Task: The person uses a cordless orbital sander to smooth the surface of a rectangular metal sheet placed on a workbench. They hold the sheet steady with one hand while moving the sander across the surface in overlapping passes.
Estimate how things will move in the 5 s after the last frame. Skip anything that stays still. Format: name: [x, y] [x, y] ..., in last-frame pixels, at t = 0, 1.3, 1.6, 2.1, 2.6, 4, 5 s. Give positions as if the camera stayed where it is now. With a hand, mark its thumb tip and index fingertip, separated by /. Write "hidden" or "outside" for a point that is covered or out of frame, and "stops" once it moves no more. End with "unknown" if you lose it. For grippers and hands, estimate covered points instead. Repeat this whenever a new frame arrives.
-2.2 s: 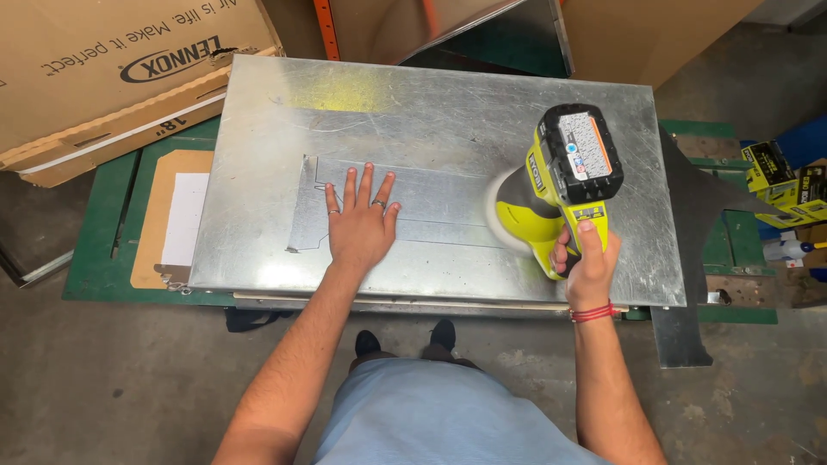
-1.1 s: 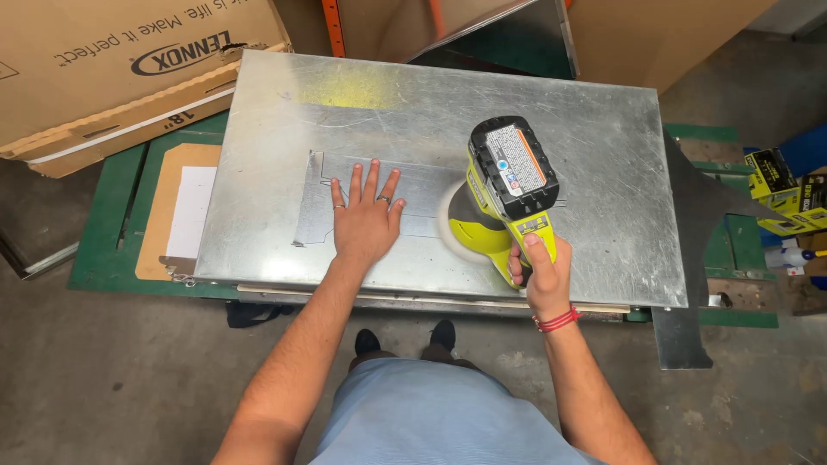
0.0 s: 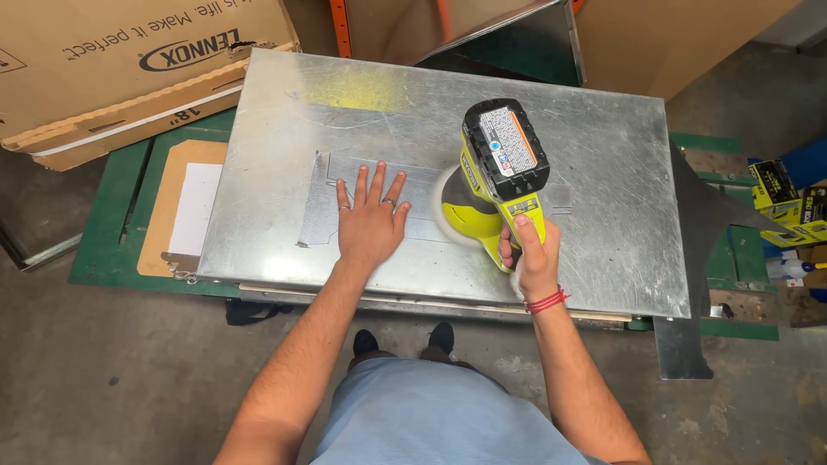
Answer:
lime-green cordless orbital sander: [494, 182] [471, 175] [463, 173] [457, 174] [454, 179] [413, 165] [375, 159]
left hand: [408, 203]/[402, 174] [391, 197]/[388, 171] [382, 197]/[383, 171] [354, 198]/[368, 161] [336, 217]/[364, 174] [326, 216]/[330, 173] [309, 227]/[323, 164]
right hand: [519, 214]/[505, 239] [496, 204]/[485, 231] [488, 202]/[478, 228] [482, 203]/[472, 230] [483, 207]/[472, 233] [440, 193]/[434, 220] [404, 185]/[402, 213]

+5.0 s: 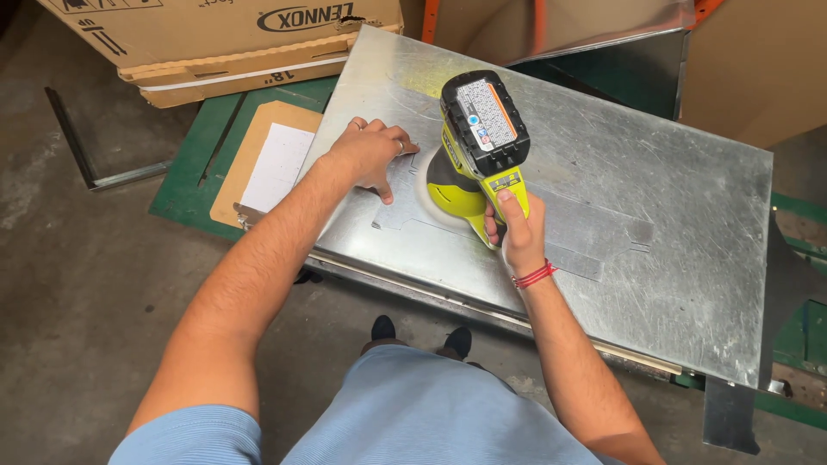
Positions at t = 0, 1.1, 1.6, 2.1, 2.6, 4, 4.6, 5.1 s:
lime-green cordless orbital sander: [477, 156] [481, 164] [494, 158] [496, 180] [525, 189] [645, 216] [636, 209] [604, 203]
right hand: [502, 187]/[489, 214] [508, 197]/[493, 222] [521, 190]/[506, 216] [523, 214]/[509, 239] [553, 224]/[534, 247] [670, 249]/[637, 267] [659, 243]/[627, 261] [627, 236]/[597, 257]

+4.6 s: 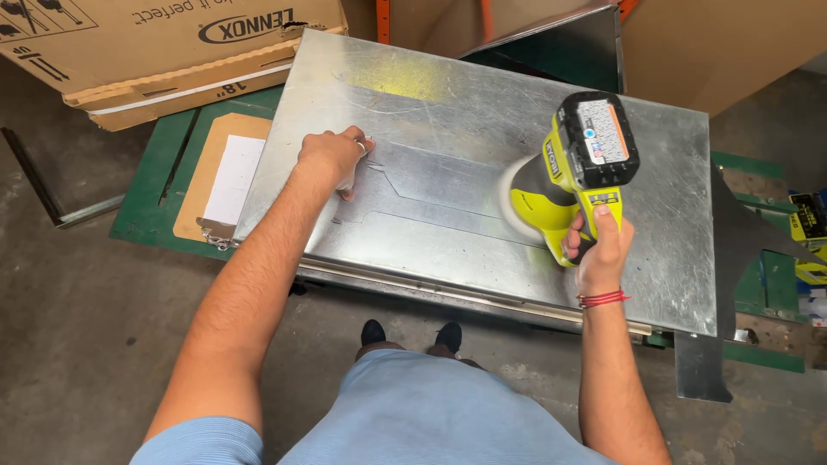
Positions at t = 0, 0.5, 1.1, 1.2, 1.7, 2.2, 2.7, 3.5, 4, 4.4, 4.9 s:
lime-green cordless orbital sander: [576, 176] [545, 173] [521, 168] [515, 166] [488, 162] [472, 156] [447, 151] [415, 137] [397, 130] stops
left hand: [344, 196]/[366, 150] [346, 197]/[368, 151] [345, 197]/[366, 150] [344, 196]/[367, 150] [345, 196]/[365, 151] [344, 198]/[362, 155] [346, 197]/[352, 155] [344, 198]/[345, 175] [342, 217]/[342, 177] stops
right hand: [600, 205]/[575, 227] [569, 201]/[546, 225] [545, 196]/[525, 221] [539, 194]/[521, 220] [513, 188]/[496, 215] [498, 182]/[483, 209] [475, 177]/[463, 205] [441, 160]/[430, 189] [424, 152]/[417, 181] stops

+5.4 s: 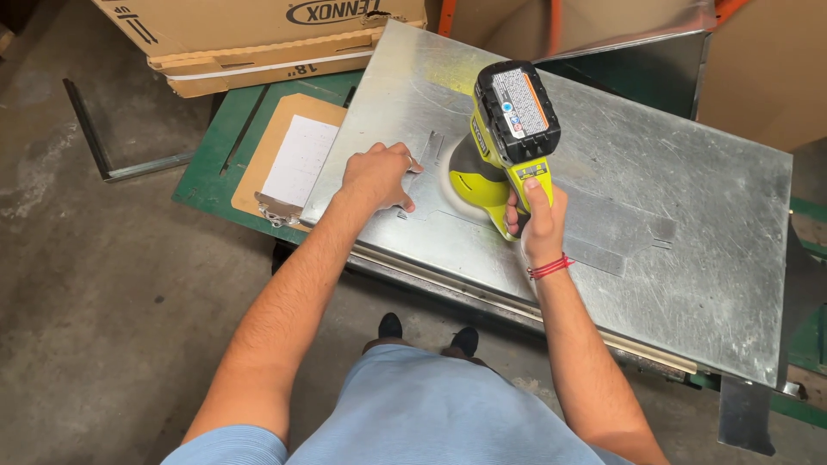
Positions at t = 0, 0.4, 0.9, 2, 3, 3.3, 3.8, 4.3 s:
lime-green cordless orbital sander: [503, 149] [512, 161] [541, 174] [640, 205] [663, 200] [643, 193] [607, 176] [572, 163]
right hand: [528, 177]/[509, 204] [539, 188]/[519, 216] [565, 204]/[543, 230] [662, 238]/[630, 257] [685, 230]/[650, 249] [665, 222]/[632, 241] [628, 205]/[599, 227] [592, 193]/[568, 219]

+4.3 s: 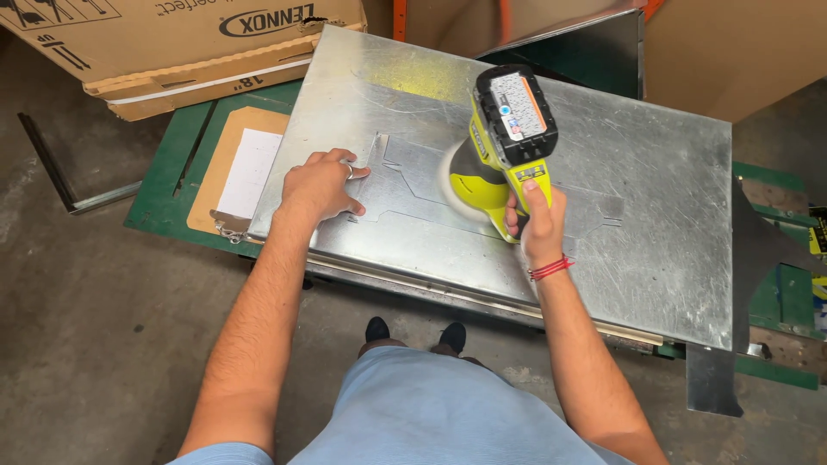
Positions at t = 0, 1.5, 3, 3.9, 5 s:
lime-green cordless orbital sander: [505, 151] [427, 134] [435, 165] [480, 175] [564, 195]
right hand: [527, 178]/[509, 206] [450, 158]/[442, 187] [462, 191]/[453, 219] [508, 205]/[495, 231] [591, 229]/[567, 251]

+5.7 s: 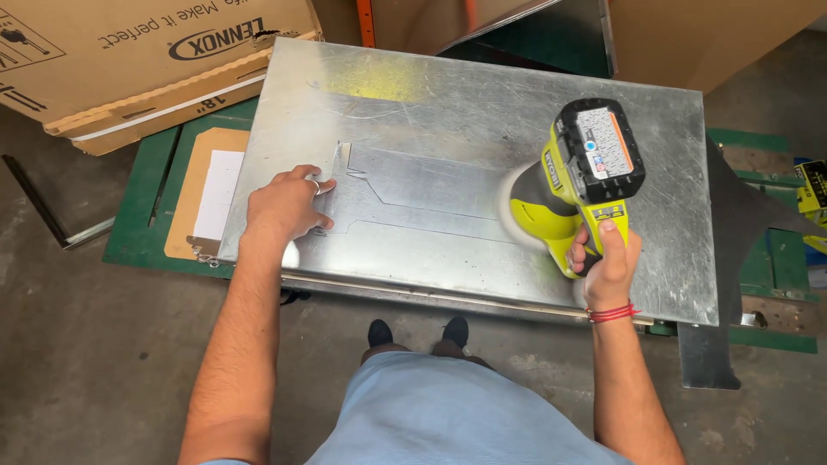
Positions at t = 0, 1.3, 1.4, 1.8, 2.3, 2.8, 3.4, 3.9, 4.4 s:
lime-green cordless orbital sander: [578, 185] [574, 161] [567, 159] [541, 157] [515, 148] [477, 142] [439, 140] [408, 141] [387, 141]
right hand: [604, 217]/[579, 240] [600, 188]/[573, 212] [592, 186]/[567, 212] [568, 186]/[546, 211] [541, 175]/[522, 203] [503, 168]/[489, 197] [466, 164]/[458, 194] [434, 164]/[430, 193] [415, 162]/[413, 192]

